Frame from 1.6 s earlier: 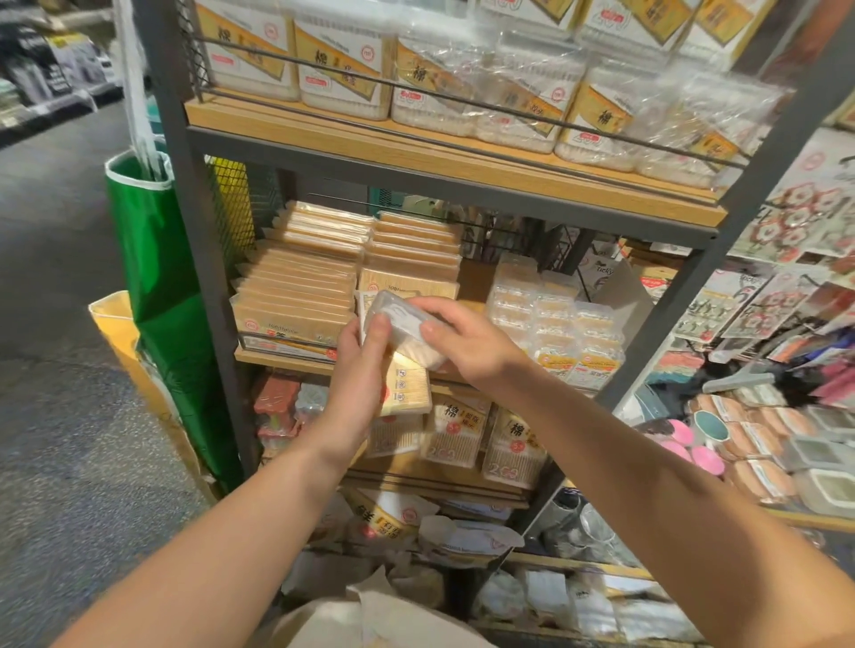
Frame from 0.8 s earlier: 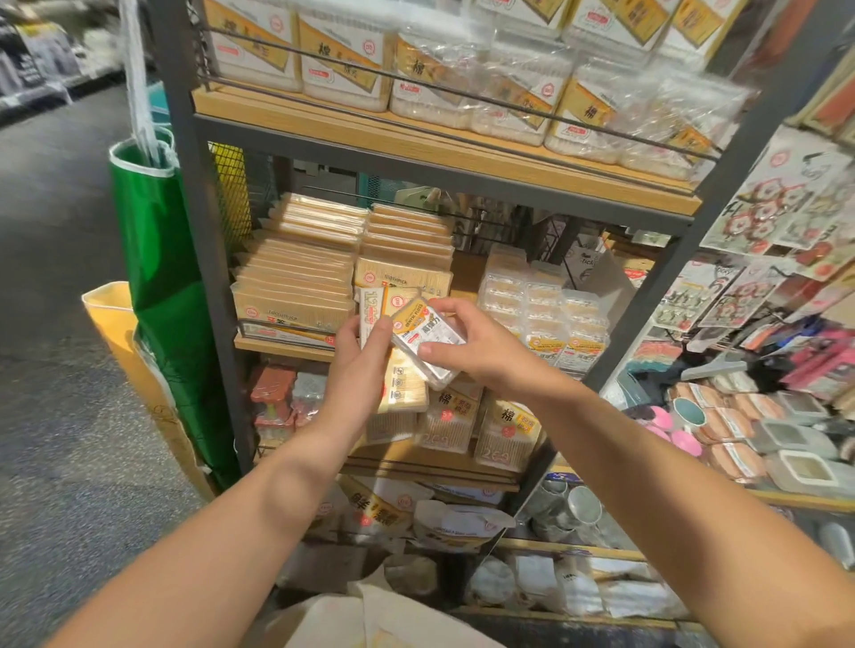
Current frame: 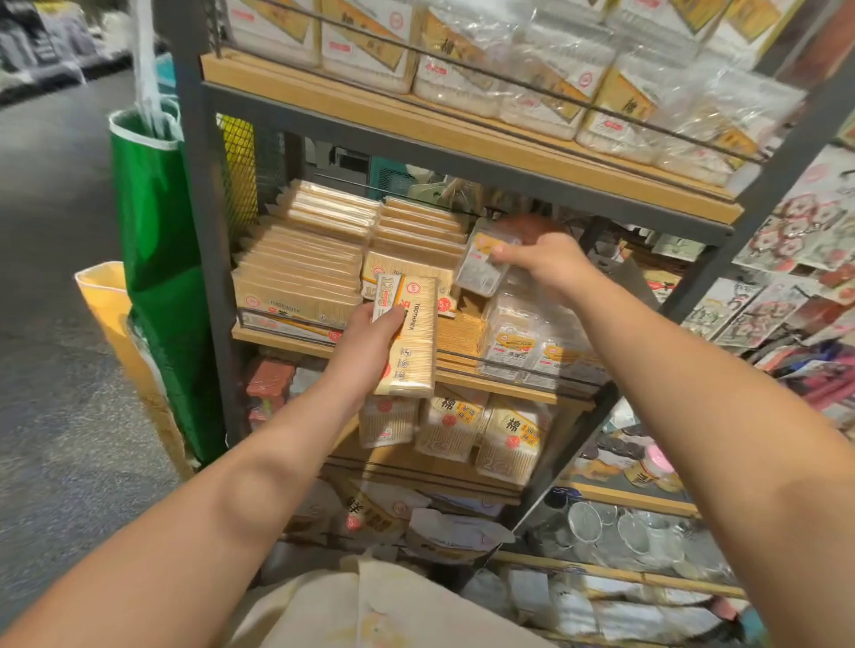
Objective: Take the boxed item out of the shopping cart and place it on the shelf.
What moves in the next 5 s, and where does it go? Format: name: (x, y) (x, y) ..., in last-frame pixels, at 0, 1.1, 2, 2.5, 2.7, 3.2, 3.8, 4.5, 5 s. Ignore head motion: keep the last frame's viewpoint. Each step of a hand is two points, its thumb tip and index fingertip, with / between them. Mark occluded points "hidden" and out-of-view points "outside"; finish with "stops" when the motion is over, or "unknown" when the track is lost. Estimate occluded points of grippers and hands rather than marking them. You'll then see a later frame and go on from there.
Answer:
small clear toothpick box: (484, 261) (509, 227) (514, 260) (512, 257) (513, 260) (524, 264) (524, 262) hidden hidden
flat yellow toothpick pack: (406, 334) (420, 303) (416, 305) (415, 306) (416, 307) (418, 311) (418, 310) (414, 296) (431, 292)
left hand: (400, 307)/(398, 308) (409, 276)/(406, 268) (405, 277)/(404, 271) (404, 275)/(403, 274) (405, 275)/(402, 275) (405, 276)/(405, 276) (403, 271)/(400, 274) (396, 296)/(408, 291) (354, 296)/(375, 313)
right hand: (490, 247)/(505, 251) (518, 224)/(526, 218) (523, 253)/(521, 241) (522, 223)/(524, 231) (499, 231)/(500, 234) (510, 242)/(503, 248) (513, 230)/(510, 220) (427, 302)/(428, 294) (442, 295)/(448, 278)

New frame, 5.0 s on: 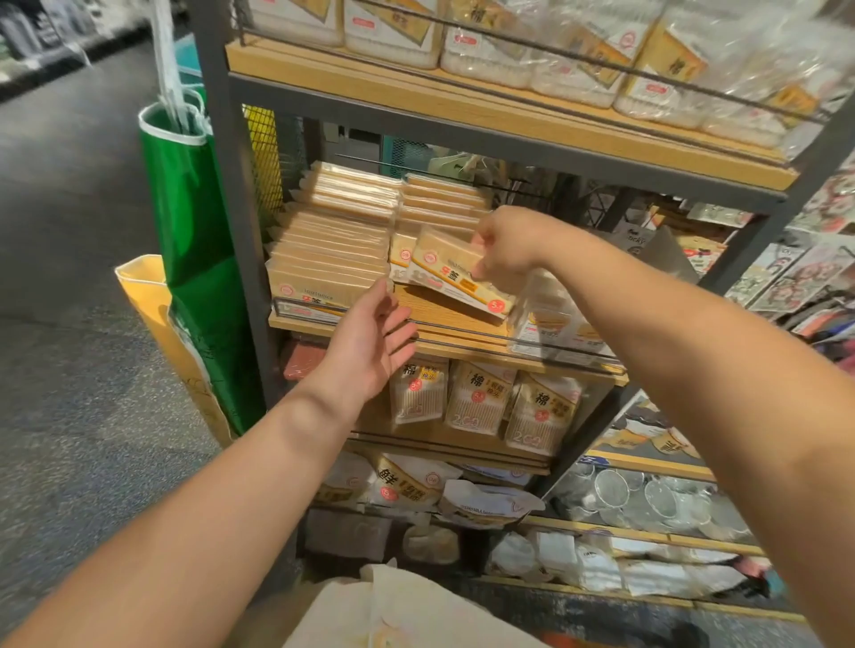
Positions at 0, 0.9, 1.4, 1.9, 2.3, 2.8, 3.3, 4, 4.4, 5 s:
flat yellow toothpick pack: (461, 274) (441, 272) stops
cotton swab box with yellow label: hidden hidden outside outside outside outside outside outside (744, 543) (410, 38)
cotton swab box with yellow label: hidden hidden outside outside outside outside outside outside outside (645, 96)
left hand: (385, 282)/(405, 297) (504, 363)/(516, 380) outside outside outside outside outside outside (713, 521)/(722, 508) (351, 1)/(416, 3)
right hand: (471, 276)/(476, 259) (533, 316)/(550, 306) outside outside outside outside outside outside outside (638, 100)/(728, 47)

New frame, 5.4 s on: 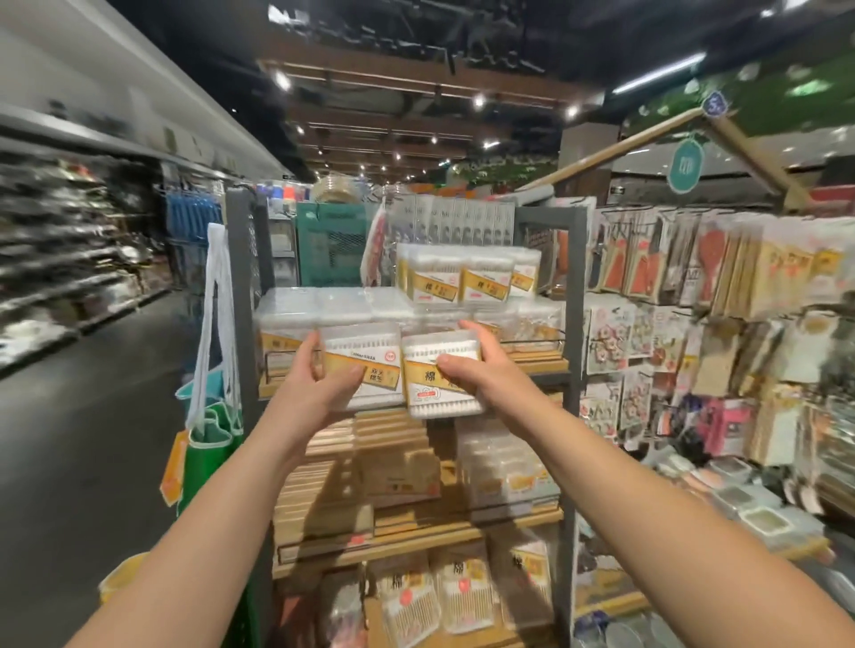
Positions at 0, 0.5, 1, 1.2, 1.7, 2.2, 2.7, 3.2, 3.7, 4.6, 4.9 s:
cotton swab box with yellow label: (361, 365) (330, 253) (306, 265) (315, 271) (323, 270) stops
cotton swab box with yellow label: (442, 373) (439, 280) (376, 250) (374, 260) stops
left hand: (363, 366)/(321, 328) (333, 253)/(300, 230) (309, 267)/(260, 240) (313, 278)/(295, 249) (327, 269)/(306, 255) (474, 279)/(455, 253) outside outside outside outside outside
right hand: (426, 357)/(449, 321) (447, 288)/(451, 256) (381, 250)/(383, 229) (377, 260)/(378, 233) (375, 266)/(380, 247) (489, 276)/(487, 237) outside outside outside outside outside

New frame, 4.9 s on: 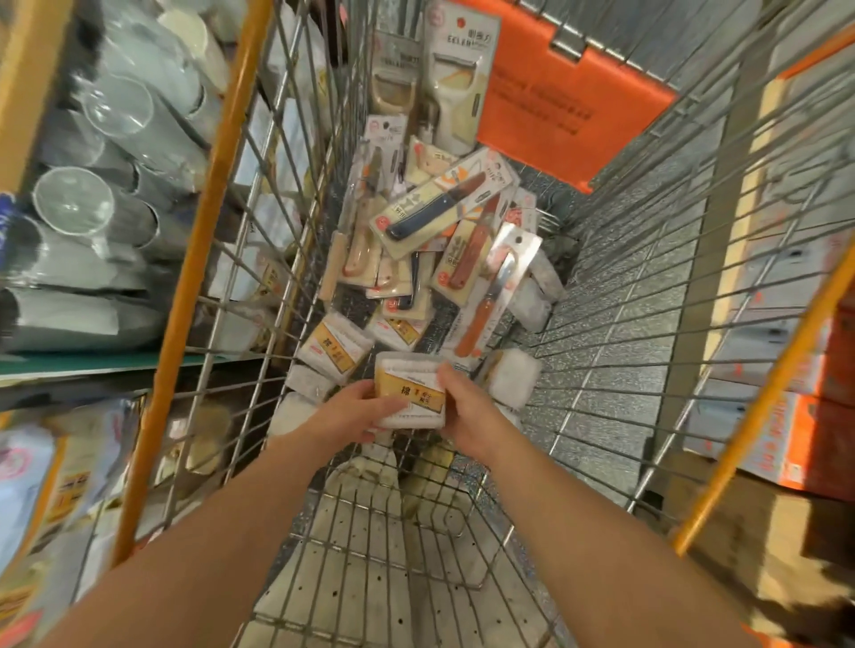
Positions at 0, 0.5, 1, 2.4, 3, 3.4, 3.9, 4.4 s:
cotton swab box with yellow label: (410, 390) (383, 382) (398, 360) hidden hidden hidden hidden hidden
cotton swab box with yellow label: (513, 378) (504, 368) (485, 361) hidden hidden hidden hidden hidden
left hand: (406, 398)/(399, 391) (381, 386)/(368, 378) (389, 367)/(376, 349) unknown
right hand: (436, 361)/(418, 368) (470, 364)/(536, 369) (512, 355)/(509, 341) unknown

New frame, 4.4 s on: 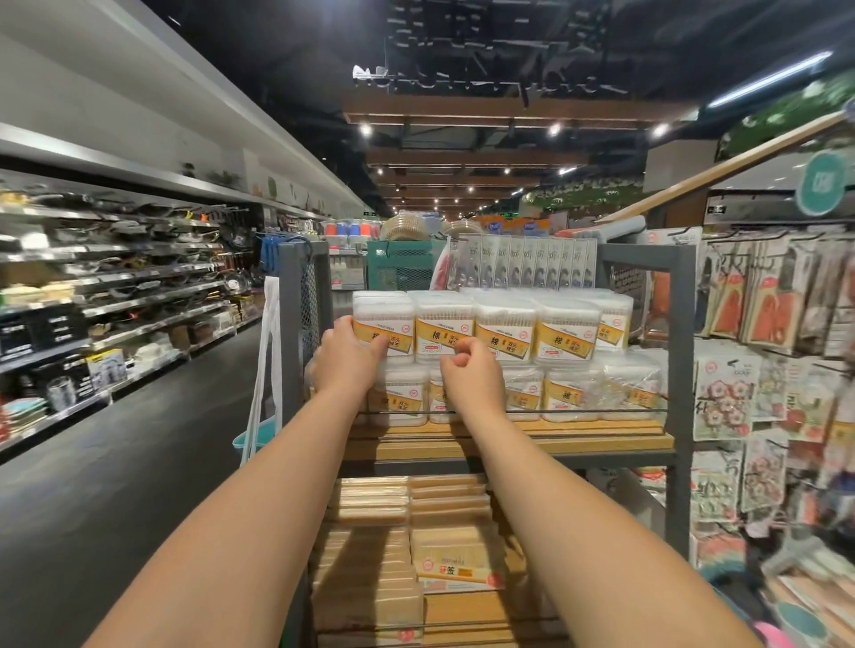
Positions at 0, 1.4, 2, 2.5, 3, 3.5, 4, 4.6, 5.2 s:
cotton swab box with yellow label: outside outside outside outside outside outside outside (696, 564) (535, 399)
cotton swab box with yellow label: outside outside outside outside outside outside hidden outside (682, 399)
left hand: (385, 331)/(360, 326) outside outside outside outside outside outside (712, 567)/(701, 559) (545, 392)/(512, 377)

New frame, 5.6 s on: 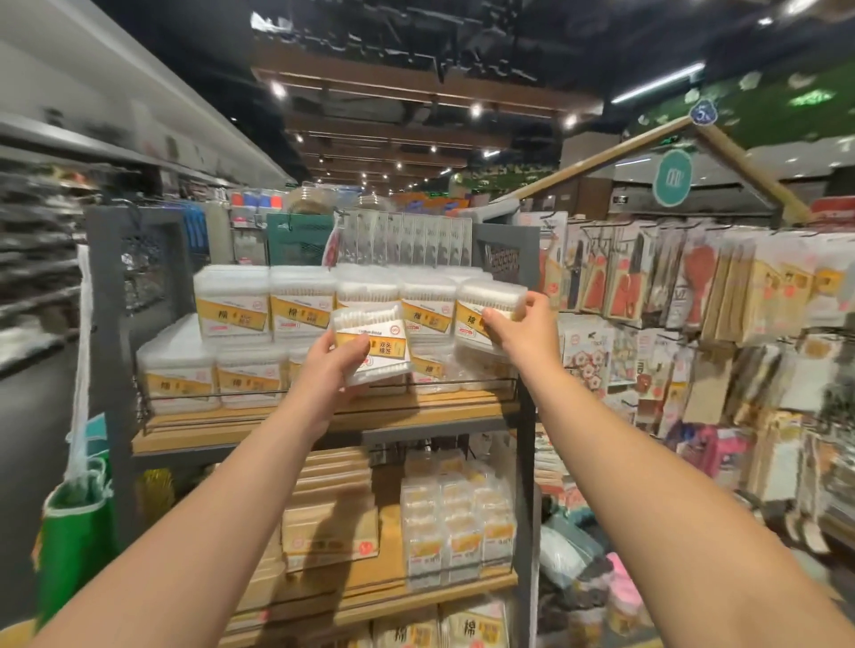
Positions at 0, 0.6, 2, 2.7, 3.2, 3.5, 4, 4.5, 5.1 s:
cotton swab box with yellow label: (370, 343) (359, 327) (359, 286) (331, 217) (317, 244) (315, 242) (315, 242) hidden hidden
cotton swab box with yellow label: (489, 315) (483, 311) (426, 315) (426, 315) (426, 315) (426, 315) (426, 315) hidden hidden
left hand: (370, 329)/(359, 322) (353, 311)/(357, 313) (301, 267)/(299, 257) (235, 279)/(200, 257) (235, 270)/(200, 250) (220, 252)/(181, 219) (535, 361)/(534, 332) outside outside
right hand: (484, 307)/(514, 300) (490, 310)/(503, 310) (344, 264)/(354, 260) (327, 214)/(329, 217) (315, 241)/(306, 215) (311, 227)/(321, 193) (597, 365)/(594, 338) outside outside

